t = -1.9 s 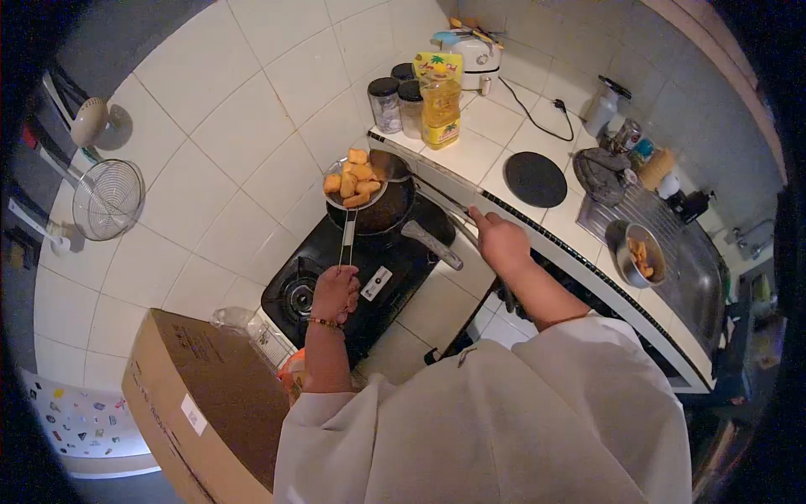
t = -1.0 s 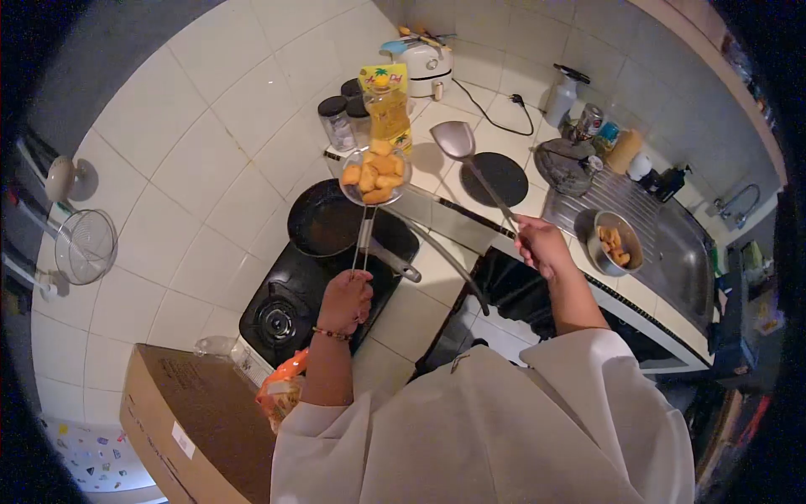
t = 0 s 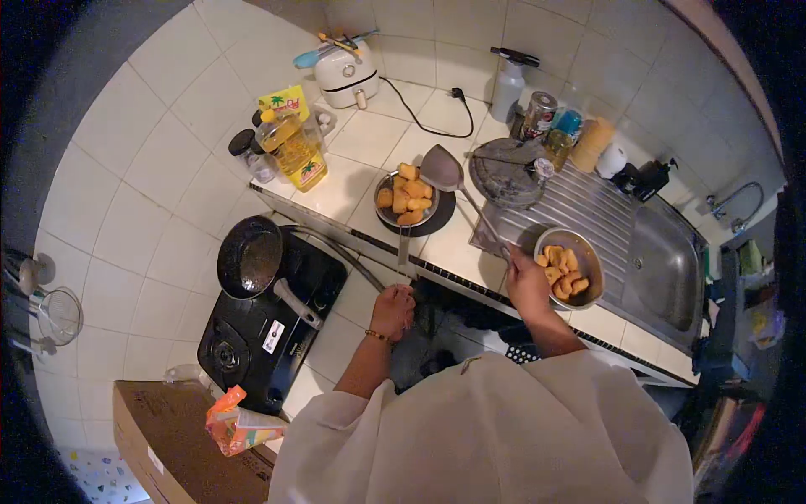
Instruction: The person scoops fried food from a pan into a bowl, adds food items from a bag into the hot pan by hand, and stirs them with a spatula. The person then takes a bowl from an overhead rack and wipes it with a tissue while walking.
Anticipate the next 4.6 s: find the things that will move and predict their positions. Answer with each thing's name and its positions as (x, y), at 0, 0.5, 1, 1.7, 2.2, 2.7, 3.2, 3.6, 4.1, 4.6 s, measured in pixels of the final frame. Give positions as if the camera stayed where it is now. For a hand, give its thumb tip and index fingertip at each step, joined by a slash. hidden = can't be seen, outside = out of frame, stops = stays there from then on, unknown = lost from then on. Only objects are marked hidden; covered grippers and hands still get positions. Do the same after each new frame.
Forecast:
metal spatula: (466, 198) (444, 199) (442, 211) (455, 209) (456, 204) (546, 222) (565, 222) (550, 223) (564, 189) (556, 188)
steel bowl of fried nuggets: (567, 268) (567, 268) (567, 268) (567, 268) (567, 268) (567, 268) (565, 266) (557, 258) (552, 254) (539, 247)
left hand: (408, 290)/(412, 292) (427, 286)/(429, 287) (450, 282)/(455, 284) (484, 257)/(486, 263) (485, 251)/(489, 258) (489, 249)/(490, 253) (489, 247)/(489, 251) stops
right hand: (513, 264)/(510, 245) (495, 257)/(487, 238) (493, 263)/(484, 242) (507, 270)/(502, 247) (507, 272)/(508, 248) (582, 287)/(588, 282) (595, 277)/(599, 276) (585, 282)/(590, 273) (597, 254)/(599, 250) (579, 254)/(582, 254)

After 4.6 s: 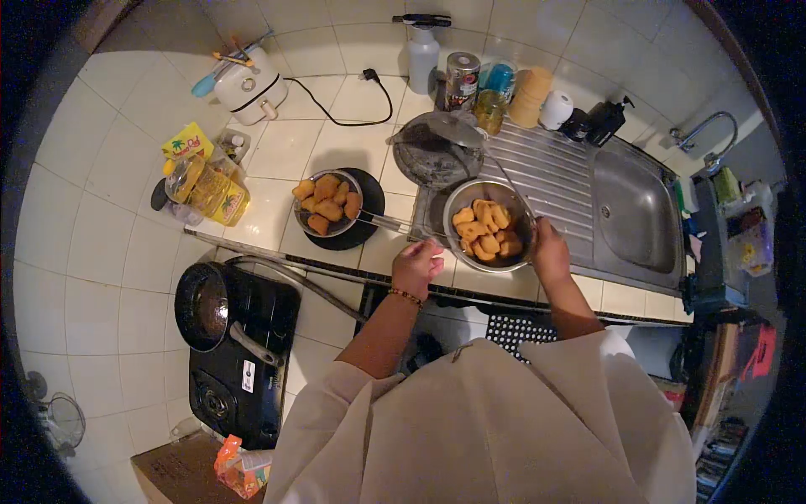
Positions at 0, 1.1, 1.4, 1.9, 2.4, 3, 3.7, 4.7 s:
metal spatula: (494, 159) (470, 163) (468, 168) (362, 194) (232, 312) (217, 321) (412, 182) (457, 182)
steel bowl of fried nuggets: (489, 226) (466, 217) stops
left hand: (432, 240)/(433, 243) (431, 227)/(428, 241) (424, 241)/(421, 252) (359, 347)/(361, 350) (296, 438)/(299, 441) (272, 461)/(275, 463) (279, 413)/(279, 413) (323, 393)/(322, 392)
right hand: (534, 228)/(538, 227) (517, 232)/(521, 230) (517, 234)/(519, 227) (415, 269)/(419, 275) (294, 358)/(304, 361) (270, 352)/(272, 345) (472, 242)/(478, 235) (519, 191)/(528, 196)

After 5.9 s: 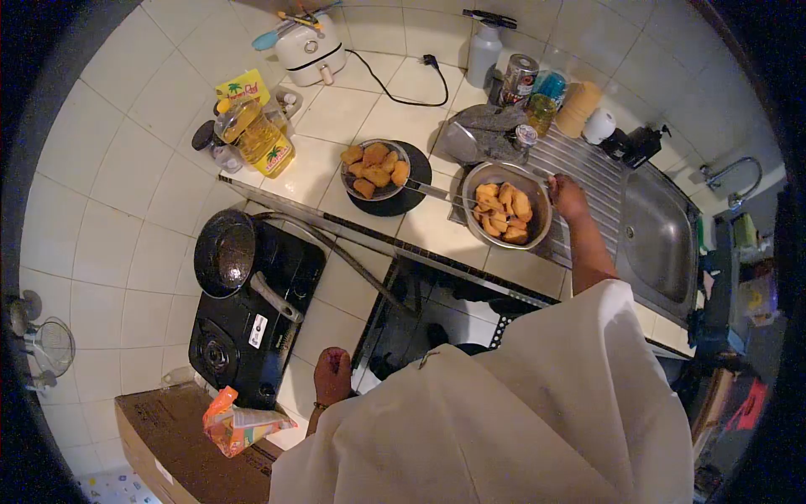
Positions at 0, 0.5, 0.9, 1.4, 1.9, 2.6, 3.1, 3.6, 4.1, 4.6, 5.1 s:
metal spatula: (495, 159) (497, 156) (470, 174) hidden hidden hidden hidden hidden hidden hidden hidden
orange chicken nugget bag: (238, 423) (238, 423) (238, 423) (238, 423) (232, 421) (189, 471) (226, 420) (252, 401) (251, 390) (245, 391) (244, 397)
chicken nugget: hidden hidden hidden hidden hidden hidden hidden hidden hidden (158, 343) (225, 273)
left hand: (345, 355)/(344, 356) (335, 358)/(332, 358) (275, 395)/(277, 397) (279, 438)/(277, 437) (273, 442)/(283, 434) (250, 443)/(254, 424) (217, 441)/(217, 419) (214, 445)/(216, 419) (221, 441)/(225, 415) (226, 445)/(226, 418) (226, 451)/(225, 423)
right hand: (549, 177)/(555, 181) (551, 176)/(557, 177) (514, 168)/(518, 156) (248, 416)/(236, 414) (250, 447)/(246, 444) outside (205, 499)/(198, 493) (254, 418)/(266, 420) (223, 442)/(221, 436) (169, 336)/(169, 326) (226, 275)/(232, 257)

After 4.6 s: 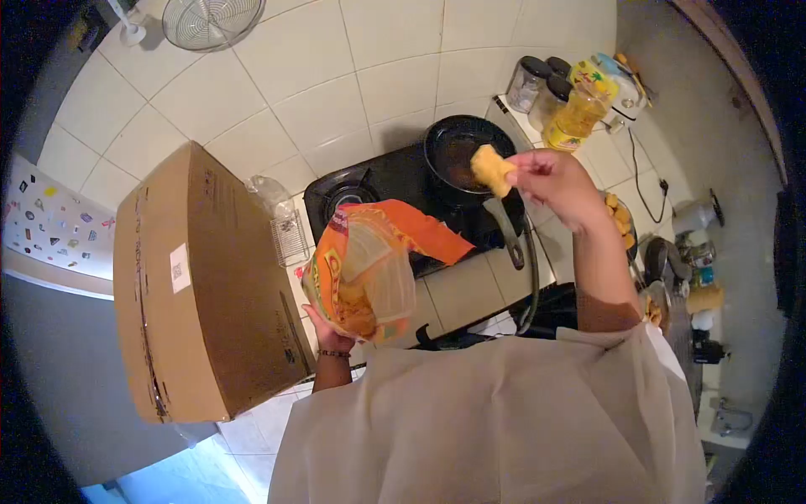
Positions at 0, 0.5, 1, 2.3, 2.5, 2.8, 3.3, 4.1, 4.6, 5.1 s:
orange chicken nugget bag: (368, 271) (365, 276) hidden (358, 280) (361, 272) (363, 266) (355, 281) (359, 297) (361, 307) (367, 292)
chicken nugget: (492, 169) (478, 172) (474, 178) stops
chicken nugget: hidden hidden hidden hidden (367, 291) (447, 181) (471, 160) stops
right hand: (510, 179)/(508, 170) (474, 173)/(488, 166) (502, 206)/(487, 193) (373, 312)/(372, 301) (385, 291)/(388, 283) (470, 187)/(473, 181) (476, 158)/(484, 153) (354, 370)/(341, 361) (330, 365)/(324, 356) (360, 328)/(349, 319)

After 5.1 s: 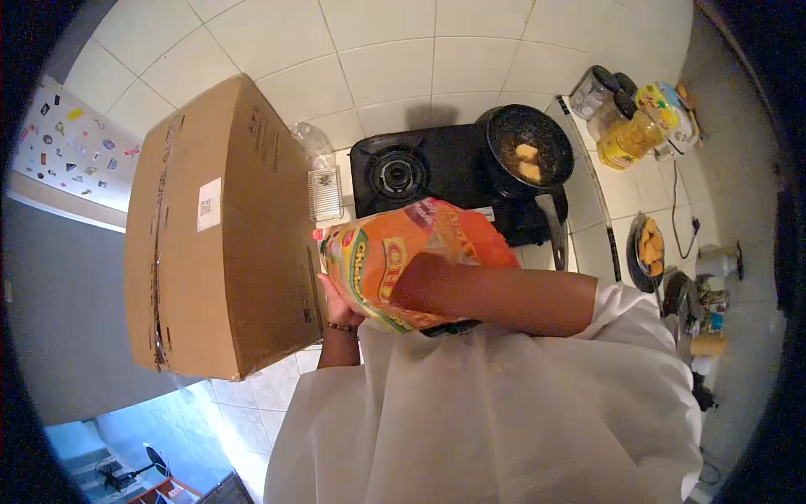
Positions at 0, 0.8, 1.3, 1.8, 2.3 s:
orange chicken nugget bag: (403, 262) (411, 236) (395, 245) (398, 265) (385, 290)
chicken nugget: hidden (441, 245) (523, 146) (507, 151) (507, 151)
left hand: (316, 272)/(343, 249) (342, 252)/(378, 230) (327, 265)/(354, 241) (317, 284)/(339, 254) (310, 283)/(345, 254)
right hand: (404, 299)/(392, 287) (476, 253)/(467, 240) (528, 147)/(529, 136) (520, 133)/(517, 121) (433, 332)/(420, 319)

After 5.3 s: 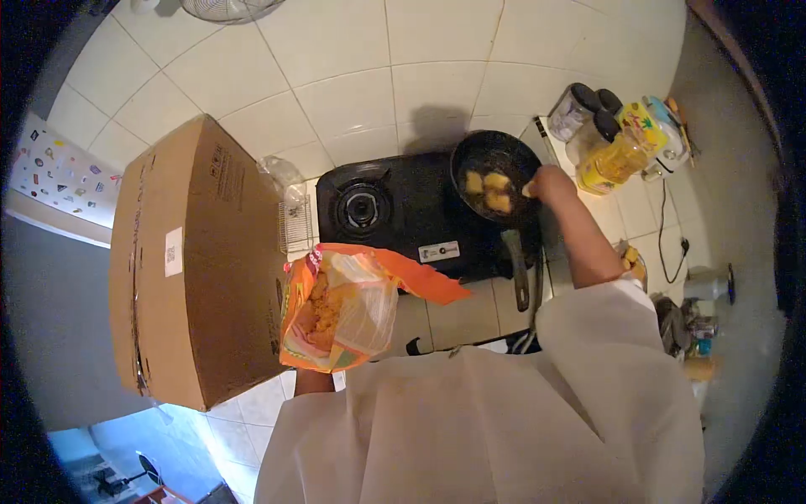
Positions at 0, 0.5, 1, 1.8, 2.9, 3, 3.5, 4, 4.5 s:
orange chicken nugget bag: hidden hidden (360, 322) (357, 322) (364, 275) (356, 277) (356, 288) (355, 300) (354, 313)
chicken nugget: (529, 190) (510, 189) stops
chicken nugget: hidden hidden hidden hidden (499, 180) (518, 155) (483, 164) (456, 173) (456, 173)
right hand: (533, 189)/(538, 179) (516, 186)/(517, 171) (385, 390)/(380, 378) (316, 356)/(320, 347) (517, 190)/(518, 187) (529, 159)/(531, 159) (486, 150)/(491, 147) (445, 297)/(427, 270) (302, 339)/(291, 321)

